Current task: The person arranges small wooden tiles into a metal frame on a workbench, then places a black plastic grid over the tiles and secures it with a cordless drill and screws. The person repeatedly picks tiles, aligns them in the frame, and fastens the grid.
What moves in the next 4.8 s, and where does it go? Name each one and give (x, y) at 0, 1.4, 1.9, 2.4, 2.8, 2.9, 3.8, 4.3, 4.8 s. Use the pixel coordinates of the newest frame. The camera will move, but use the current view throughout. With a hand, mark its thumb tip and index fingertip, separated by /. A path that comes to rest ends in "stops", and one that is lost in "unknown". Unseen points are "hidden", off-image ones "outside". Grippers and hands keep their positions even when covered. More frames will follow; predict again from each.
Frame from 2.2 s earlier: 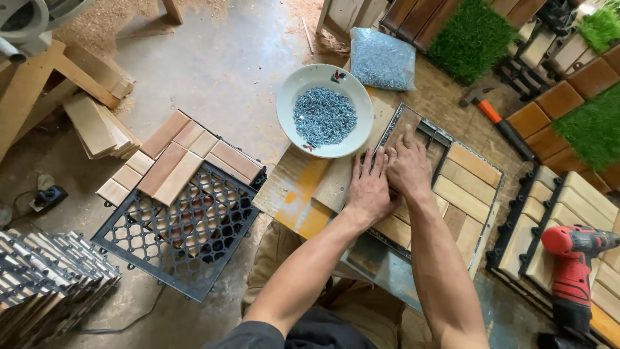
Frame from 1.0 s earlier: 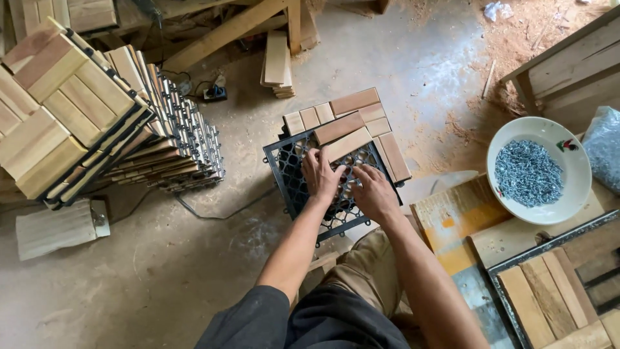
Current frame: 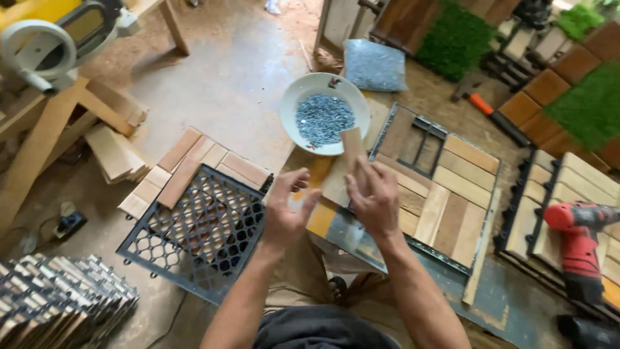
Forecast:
pale wooden slat: (355, 153) (434, 151) stops
reddish-tan wooden slat: (179, 181) (179, 181) (177, 180) (191, 186) (239, 216) (267, 191) (417, 136) (416, 141) (416, 141)
left hand: (321, 192)/(304, 169) (385, 233)/(390, 203) (204, 200)/(180, 189) (193, 205)/(177, 202) (221, 210)/(230, 219) (230, 203)/(243, 192) (405, 183)/(399, 161) (422, 184)/(410, 152) (439, 202)/(418, 152)
right hand: (349, 177)/(360, 158) (392, 204)/(413, 190) (231, 232)/(225, 204) (227, 225)/(217, 198) (254, 228)/(241, 201) (275, 221)/(275, 188) (405, 134)/(423, 125) (475, 181)/(502, 186) (464, 185)/(499, 187)

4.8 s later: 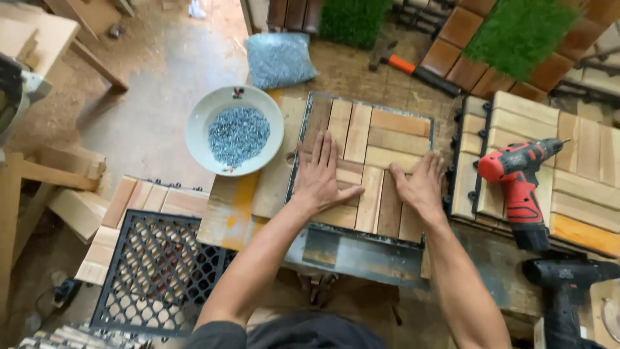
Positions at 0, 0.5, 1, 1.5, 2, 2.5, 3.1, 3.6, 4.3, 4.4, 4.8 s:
left hand: (366, 190)/(336, 142) (383, 181)/(368, 133) (357, 185)/(322, 141) (352, 234)/(342, 166) (359, 239)/(340, 170) (360, 238)/(341, 170) (357, 237)/(343, 169) (366, 218)/(343, 167) (359, 237)/(352, 178) (357, 238)/(352, 178) (351, 253)/(355, 184)
right hand: (390, 164)/(430, 153) (400, 147)/(434, 142) (384, 191)/(411, 161) (365, 231)/(388, 178) (358, 195)/(381, 170) (345, 117)/(360, 105) (329, 124)/(339, 105) (392, 164)/(415, 143) (367, 233)/(388, 191) (366, 233)/(389, 190) (362, 236)/(381, 192)

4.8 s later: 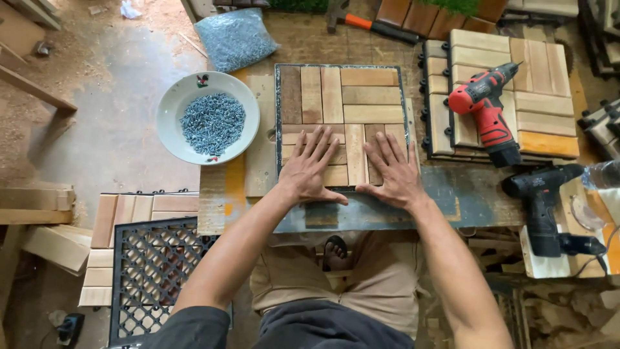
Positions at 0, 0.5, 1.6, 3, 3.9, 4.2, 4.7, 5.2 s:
black plastic grid: (170, 281) (170, 281) (183, 260) (155, 301) (187, 198) (303, 111) (355, 106) (345, 113)
left hand: (349, 205)/(339, 141) (350, 190)/(341, 133) (196, 314)/(198, 314) outside (172, 292)/(138, 271) (245, 175)/(224, 157) (290, 139)/(276, 121) (290, 146)/(276, 130)
right hand: (356, 189)/(364, 144) (355, 182)/(366, 137) (237, 300)/(203, 296) (253, 270)/(224, 258) (304, 195)/(297, 173) (381, 168)/(385, 151) (403, 172)/(419, 157) (401, 166)/(417, 152)

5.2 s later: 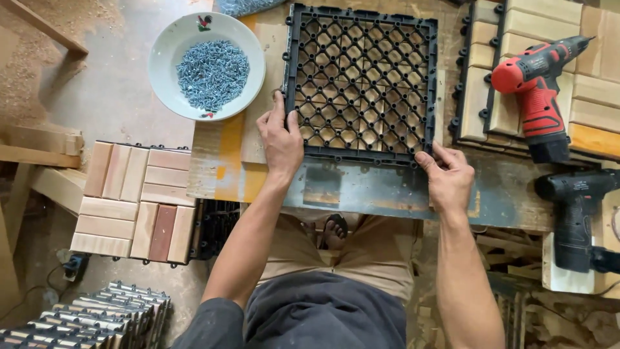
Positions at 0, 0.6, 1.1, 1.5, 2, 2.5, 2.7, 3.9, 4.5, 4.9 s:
black plastic grid: (360, 85) (365, 84) (360, 76) (362, 68) (362, 64) (361, 68) (359, 73) (364, 62) (358, 71) (358, 71)
left hand: (292, 117)/(278, 96) (295, 106)/(286, 86) (377, 102)/(365, 65) (379, 90)/(366, 55) (375, 46)/(361, 16) (376, 44)/(356, 17) (377, 48)/(356, 20) (347, 84)/(324, 49) (228, 76)/(213, 59) (217, 76)/(215, 77)
right hand: (415, 154)/(436, 141) (419, 151)/(441, 134) (417, 145)/(424, 123) (400, 112)/(429, 85) (381, 79)/(400, 56) (390, 19)/outside (392, 23)/(415, 2) (372, 82)/(395, 51) (476, 100)/(500, 75) (515, 90)/(571, 42)

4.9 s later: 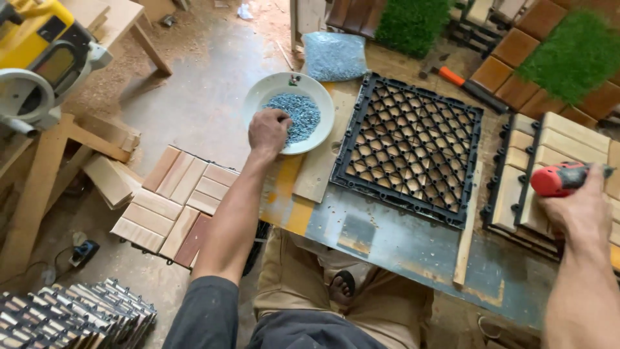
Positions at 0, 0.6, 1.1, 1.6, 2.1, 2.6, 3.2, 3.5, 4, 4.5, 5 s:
black plastic grid: (409, 148) (409, 148) (409, 148) (409, 148) (409, 148) (408, 140) (404, 135) (408, 136) stops
red cordless drill: (570, 186) (464, 225) (435, 232) (455, 241) (470, 221) (430, 171) (412, 156) (397, 170) (479, 197) (473, 224) (487, 242)
small silver screw: hidden hidden hidden hidden hidden hidden hidden hidden hidden (380, 165) (394, 178)
left hand: (291, 119)/(289, 119) (350, 151)/(356, 146) (349, 154)/(360, 158) (350, 162)/(363, 162) (349, 167)/(355, 153) (354, 187)/(364, 154) (351, 187)/(361, 156) (351, 188)/(362, 155) (298, 121)/(297, 124) (373, 156)/(380, 160) (388, 172)/(396, 178)
right hand: (544, 191)/(597, 164) (456, 226)/(439, 218) (416, 237)/(434, 193) (429, 252)/(451, 202) (441, 230)/(450, 182) (393, 179)/(398, 176) (377, 175)/(379, 143) (373, 191)/(360, 155) (468, 190)/(461, 185) (464, 228)/(459, 197) (469, 253)/(483, 208)

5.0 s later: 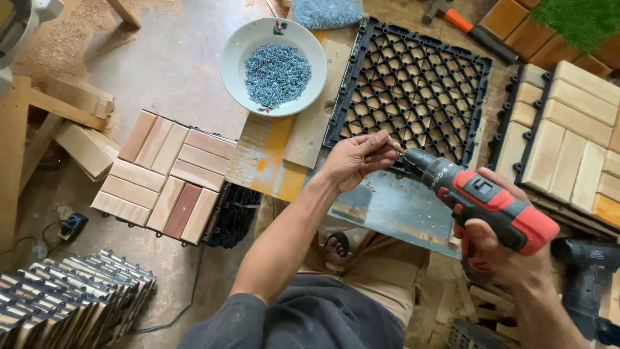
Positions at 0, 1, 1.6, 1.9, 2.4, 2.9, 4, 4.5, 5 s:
red cordless drill: (487, 208) (466, 127) (484, 150) (514, 185) (484, 208) (499, 216) (489, 136) (488, 148) (542, 220)
small silver screw: hidden hidden hidden hidden (391, 137) (401, 148) hidden hidden hidden
left hand: (384, 137)/(393, 142) (383, 155)/(385, 131) (303, 84)/(293, 71) (281, 76)/(277, 80) (388, 125)/(394, 134) (396, 140)/(399, 148) (403, 161)/(396, 121) (285, 88)/(279, 86) (382, 111)/(386, 117)
right hand: (471, 222)/(486, 173) (424, 145)/(433, 151) (450, 172)/(449, 125) (486, 192)/(490, 170) (465, 210)/(479, 169) (472, 226)/(492, 177) (451, 159)/(450, 144) (457, 175)/(451, 129) (510, 223)/(514, 198)

